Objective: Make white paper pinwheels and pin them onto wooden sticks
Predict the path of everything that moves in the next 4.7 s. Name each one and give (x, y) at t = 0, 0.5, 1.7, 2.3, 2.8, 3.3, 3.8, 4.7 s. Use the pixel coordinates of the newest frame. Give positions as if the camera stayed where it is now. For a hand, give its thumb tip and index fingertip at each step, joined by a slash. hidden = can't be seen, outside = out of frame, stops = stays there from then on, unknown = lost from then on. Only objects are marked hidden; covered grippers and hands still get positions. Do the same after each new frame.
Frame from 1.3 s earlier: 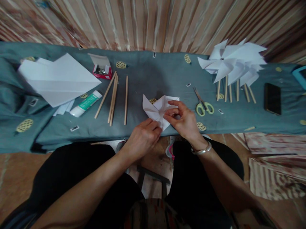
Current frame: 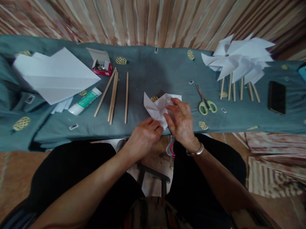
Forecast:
left hand: (161, 132)/(160, 133) (161, 132)/(159, 133) (158, 131)/(158, 131) (148, 123)/(149, 124) (147, 122)/(155, 116) (162, 133)/(164, 131) (159, 132)/(160, 131) (158, 136)/(159, 136)
right hand: (166, 114)/(163, 106) (166, 115)/(161, 113) (166, 123)/(157, 112) (184, 108)/(180, 94) (180, 107)/(180, 96) (181, 113)/(179, 103) (186, 125)/(179, 118) (178, 129)/(177, 128)

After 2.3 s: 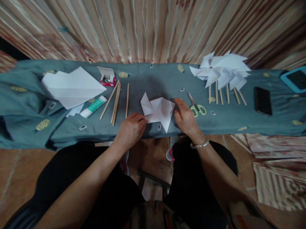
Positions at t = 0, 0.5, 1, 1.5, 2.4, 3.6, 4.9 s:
left hand: (145, 124)/(146, 126) (143, 123)/(150, 118) (158, 133)/(159, 132) (154, 132)/(156, 131) (154, 135)/(155, 136) stops
right hand: (176, 111)/(172, 100) (172, 111)/(172, 101) (174, 116)/(172, 107) (178, 126)/(171, 119) (171, 129)/(169, 128) (160, 118)/(158, 119) (158, 118)/(156, 118)

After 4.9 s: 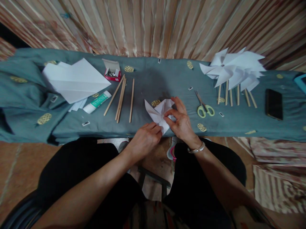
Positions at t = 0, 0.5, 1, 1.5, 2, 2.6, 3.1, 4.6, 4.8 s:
white paper pinwheel: (161, 114) (161, 115) (160, 117) (158, 116) (161, 112) (163, 107) (162, 100) (162, 91) (156, 84)
left hand: (159, 136)/(159, 136) (159, 137)/(159, 137) (146, 118)/(147, 120) (141, 122)/(141, 113) (154, 114)/(154, 116) (161, 105)/(164, 106) (169, 103)/(166, 101) (162, 92)/(159, 92) (155, 87)/(153, 86)
right hand: (164, 117)/(163, 117) (168, 124)/(160, 119) (155, 139)/(159, 119) (163, 128)/(159, 120) (169, 123)/(159, 119) (172, 116)/(162, 110) (165, 119)/(162, 103) (191, 100)/(193, 94) (179, 101)/(179, 101)

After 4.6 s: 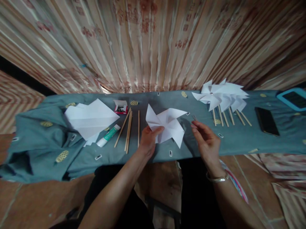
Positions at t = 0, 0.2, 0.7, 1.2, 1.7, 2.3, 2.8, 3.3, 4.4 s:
white paper pinwheel: (166, 125) (161, 121) (136, 116) (94, 108) (77, 106) (69, 106) (73, 106) (75, 105) (151, 108)
left hand: (167, 128)/(163, 125) (161, 125)/(158, 122) (137, 119)/(135, 117) (102, 111)/(96, 108) (84, 108)/(77, 106) (76, 108)/(69, 106) (80, 108)/(75, 109) (82, 108)/(76, 106) (154, 111)/(147, 107)
right hand: (192, 129)/(192, 123) (181, 130)/(181, 129) (146, 138)/(149, 140) (142, 128)/(140, 128) (141, 120)/(140, 121) (120, 108)/(120, 109) (116, 109)/(118, 107) (118, 108)/(118, 108) (167, 129)/(165, 127)

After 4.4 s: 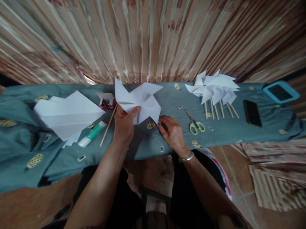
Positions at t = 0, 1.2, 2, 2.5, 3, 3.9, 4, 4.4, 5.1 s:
white paper pinwheel: (140, 103) (148, 109) (159, 114) (159, 115) (159, 115) (160, 115) (160, 115) (161, 116) (162, 118)
left hand: (143, 107)/(135, 102) (149, 113)/(145, 109) (161, 121)/(158, 117) (161, 122)/(158, 118) (161, 122)/(159, 119) (163, 122)/(162, 119) stops
right hand: (159, 125)/(157, 122) (167, 127)/(164, 128) (165, 123)/(162, 123) (164, 123)/(162, 124) (164, 124)/(162, 125) (164, 124)/(166, 123) (164, 124)/(168, 120) (165, 125)/(176, 107) (165, 124)/(183, 104)

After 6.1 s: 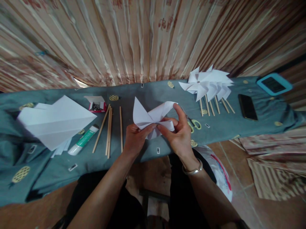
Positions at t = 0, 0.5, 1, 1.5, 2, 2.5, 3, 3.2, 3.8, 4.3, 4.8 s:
white paper pinwheel: (153, 119) (153, 120) (153, 120) (152, 121) (152, 121) (152, 120) (153, 122) (153, 122) (151, 121) (153, 127) (156, 128)
left hand: (157, 125)/(155, 121) (156, 126)/(154, 122) (155, 125)/(153, 124) (155, 126)/(153, 125) (155, 126)/(153, 126) (155, 125)/(153, 124) (156, 128)/(155, 124) (156, 128)/(155, 124) (153, 126)/(151, 123) (156, 131)/(153, 130) (128, 121)/(129, 115)
right hand: (157, 126)/(174, 104) (157, 126)/(173, 104) (156, 126)/(170, 105) (156, 126)/(168, 108) (156, 125)/(167, 108) (155, 125)/(166, 108) (156, 124)/(167, 107) (156, 125)/(168, 107) (164, 122)/(167, 112) (155, 131)/(158, 129) (159, 130)/(160, 128)

